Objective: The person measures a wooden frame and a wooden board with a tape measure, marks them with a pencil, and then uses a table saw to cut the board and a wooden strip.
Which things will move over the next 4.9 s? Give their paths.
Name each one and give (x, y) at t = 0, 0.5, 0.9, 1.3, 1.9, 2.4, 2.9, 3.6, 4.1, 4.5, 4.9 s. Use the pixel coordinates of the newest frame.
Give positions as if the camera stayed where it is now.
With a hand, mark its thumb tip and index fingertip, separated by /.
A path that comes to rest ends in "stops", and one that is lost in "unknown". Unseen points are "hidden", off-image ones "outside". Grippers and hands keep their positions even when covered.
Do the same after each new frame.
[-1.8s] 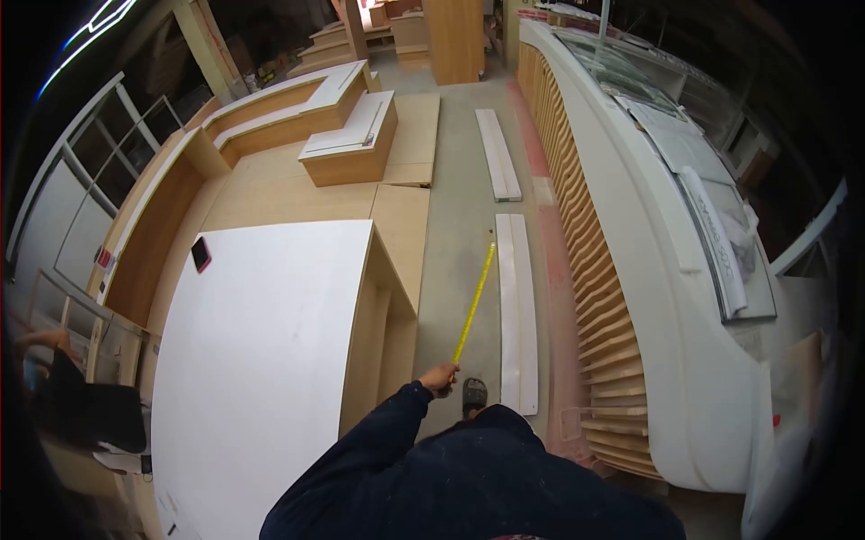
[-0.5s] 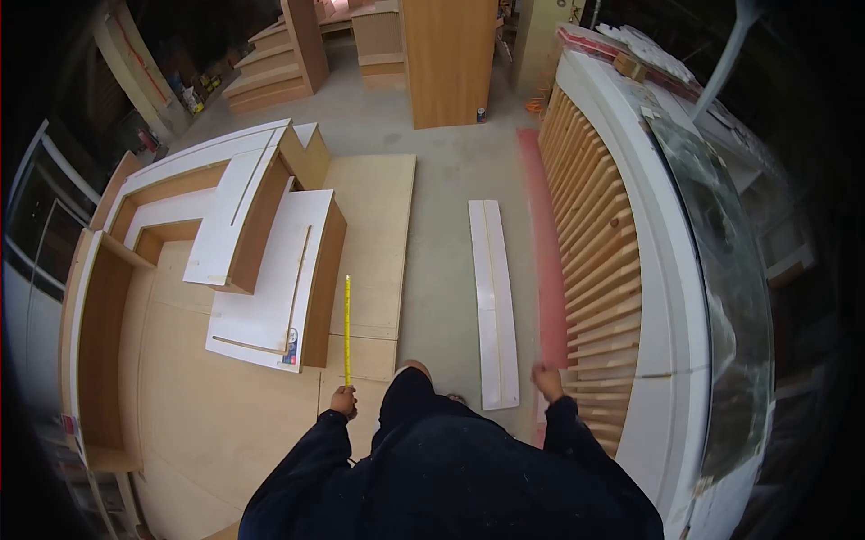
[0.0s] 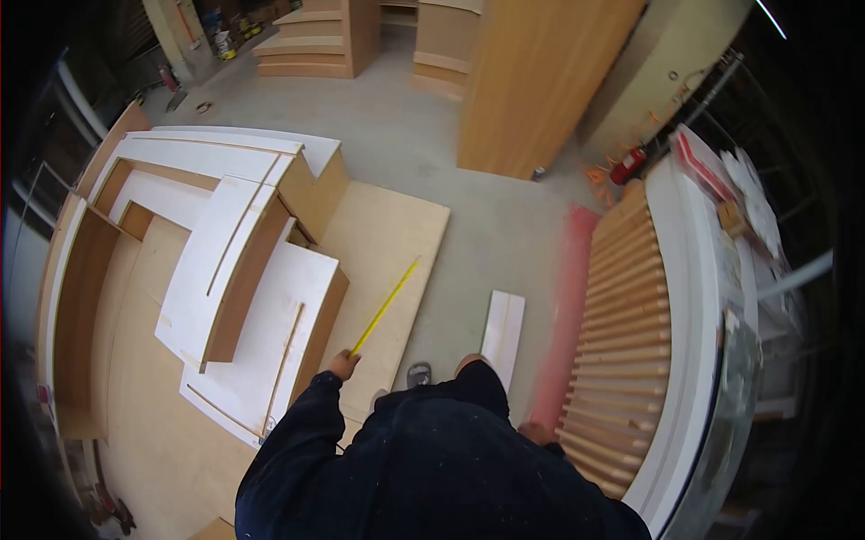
yellow tape measure: (380, 315) (381, 194) (358, 157) (340, 66) (273, 98) (232, 81) (202, 80) (223, 36) hidden hidden hidden
left hand: (359, 355)/(352, 357) (374, 224)/(370, 235) (359, 176)/(361, 183) (335, 77)/(332, 85) (275, 95)/(276, 101) (234, 77)/(233, 83) (207, 77)/(205, 82) (224, 35)/(224, 38) (242, 34)/(240, 38) outside/(290, 2) (300, 1)/(298, 4)
right hand: (515, 430)/(515, 429) (539, 221)/(542, 223) (433, 59)/(431, 60) (455, 113)/(459, 117) (327, 38)/(328, 39) (306, 54)/(308, 55) (253, 34)/(255, 36) (267, 49)/(267, 51) (287, 9)/(286, 10) (300, 16)/(300, 17) (326, 1)/(326, 3)

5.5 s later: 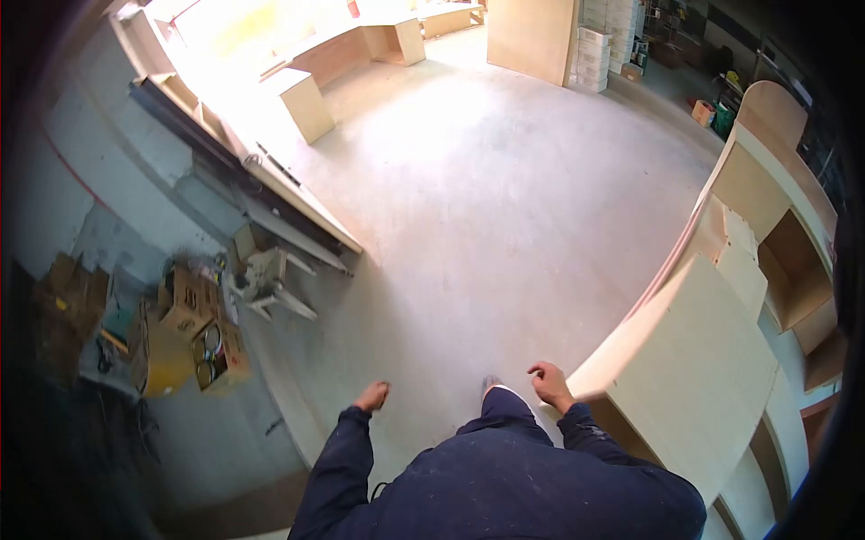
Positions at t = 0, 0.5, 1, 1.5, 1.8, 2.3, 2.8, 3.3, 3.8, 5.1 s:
yellow tape measure: hidden hidden hidden hidden hidden (438, 42) (449, 27) (458, 17) (463, 8) (491, 5)
left hand: (387, 391)/(387, 395) (372, 317)/(371, 320) (382, 175)/(383, 176) (391, 127)/(391, 129) (389, 121)/(388, 124) (438, 41)/(438, 44) (418, 60)/(418, 62) (458, 16)/(458, 18) (465, 7)/(465, 8) (482, 3)/(482, 5)
right hand: (535, 376)/(531, 371) (462, 177)/(457, 172) (421, 21)/(413, 13) (436, 3)/outside (438, 19)/(436, 20) (494, 97)/(496, 99) (471, 30)/(472, 31) (473, 19)/(473, 20) (465, 8)/(466, 9) (510, 14)/(510, 14)

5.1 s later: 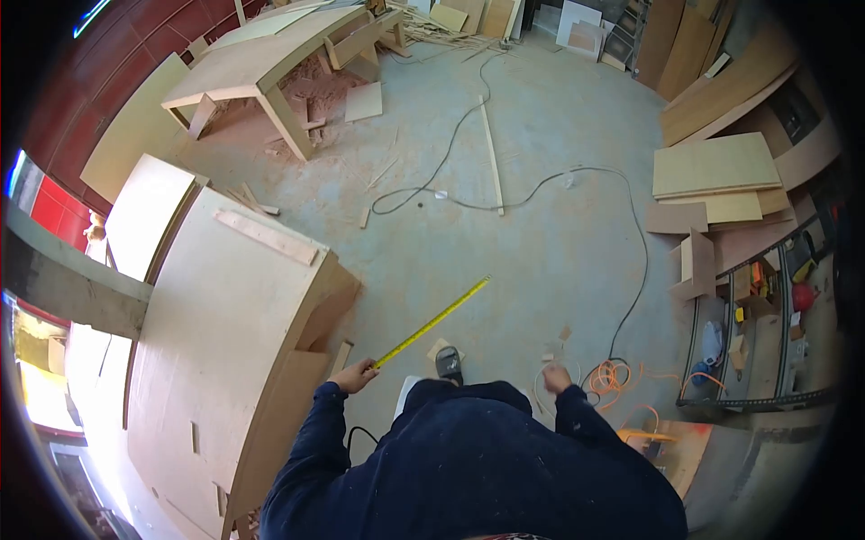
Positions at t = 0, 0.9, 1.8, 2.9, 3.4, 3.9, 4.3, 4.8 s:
yellow tape measure: (422, 331) (413, 104) (376, 13) (337, 8) stops
left hand: (377, 373)/(374, 368) (392, 119)/(389, 125) (362, 20)/(360, 24) (327, 10)/(327, 13) stops
right hand: (544, 381)/(544, 374) (506, 77)/(505, 80) (470, 32)/(470, 34) (401, 8)/(400, 11) unknown

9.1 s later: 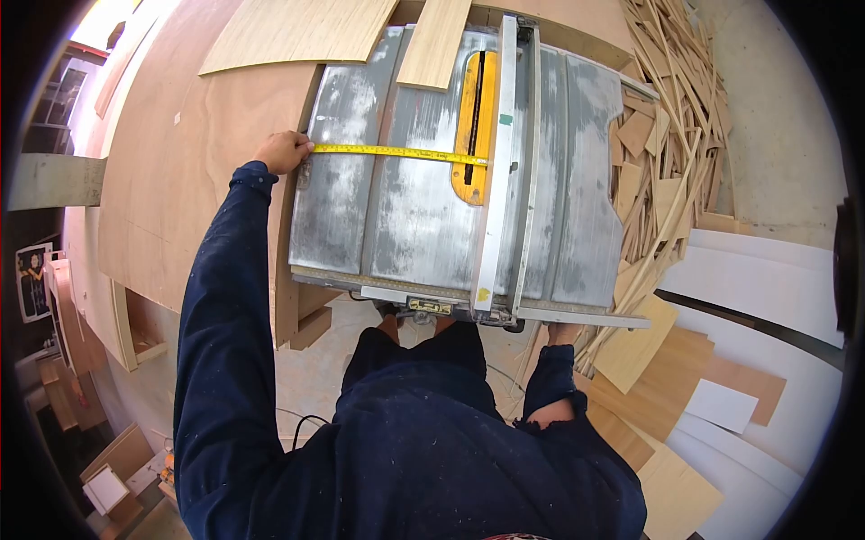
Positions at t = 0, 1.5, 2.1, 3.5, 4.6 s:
yellow tape measure: (392, 151) (197, 391) (353, 331) hidden hidden
narrow wooden strip: (435, 40) (435, 40) (435, 40) outside (712, 55)
left hand: (311, 144)/(303, 154) (192, 381)/(190, 364) (361, 339)/(348, 322) (253, 215)/(235, 201) (253, 208)/(235, 199)
right hand: (587, 300)/(578, 289) (372, 289)/(376, 276) (368, 279)/(371, 269) (383, 43)/(415, 23) outside

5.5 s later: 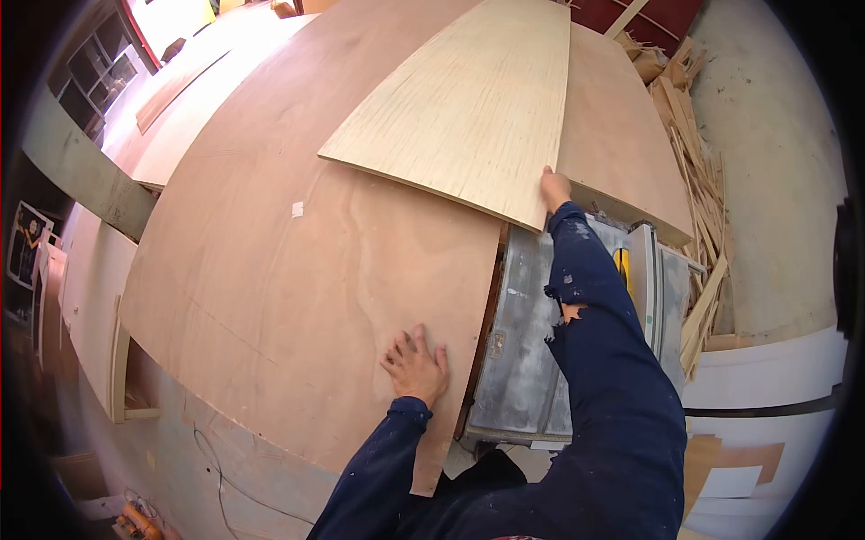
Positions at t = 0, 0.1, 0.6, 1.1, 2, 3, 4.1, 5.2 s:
wide pale plywood board: (473, 108) (464, 97) (441, 213) (416, 362) (387, 401) (378, 409) (367, 432) outside
left hand: (439, 347)/(418, 327) (437, 348)/(417, 328) (377, 439)/(365, 430) (258, 421)/(227, 409) (230, 418)/(207, 410) (228, 411)/(213, 403) (227, 419)/(216, 407) outside
right hand: (541, 167)/(544, 180) (536, 159)/(535, 173) (491, 330)/(480, 342) (414, 524)/(437, 511) (405, 536)/(411, 533) (406, 536)/(411, 535) (408, 538)/(415, 534) outside

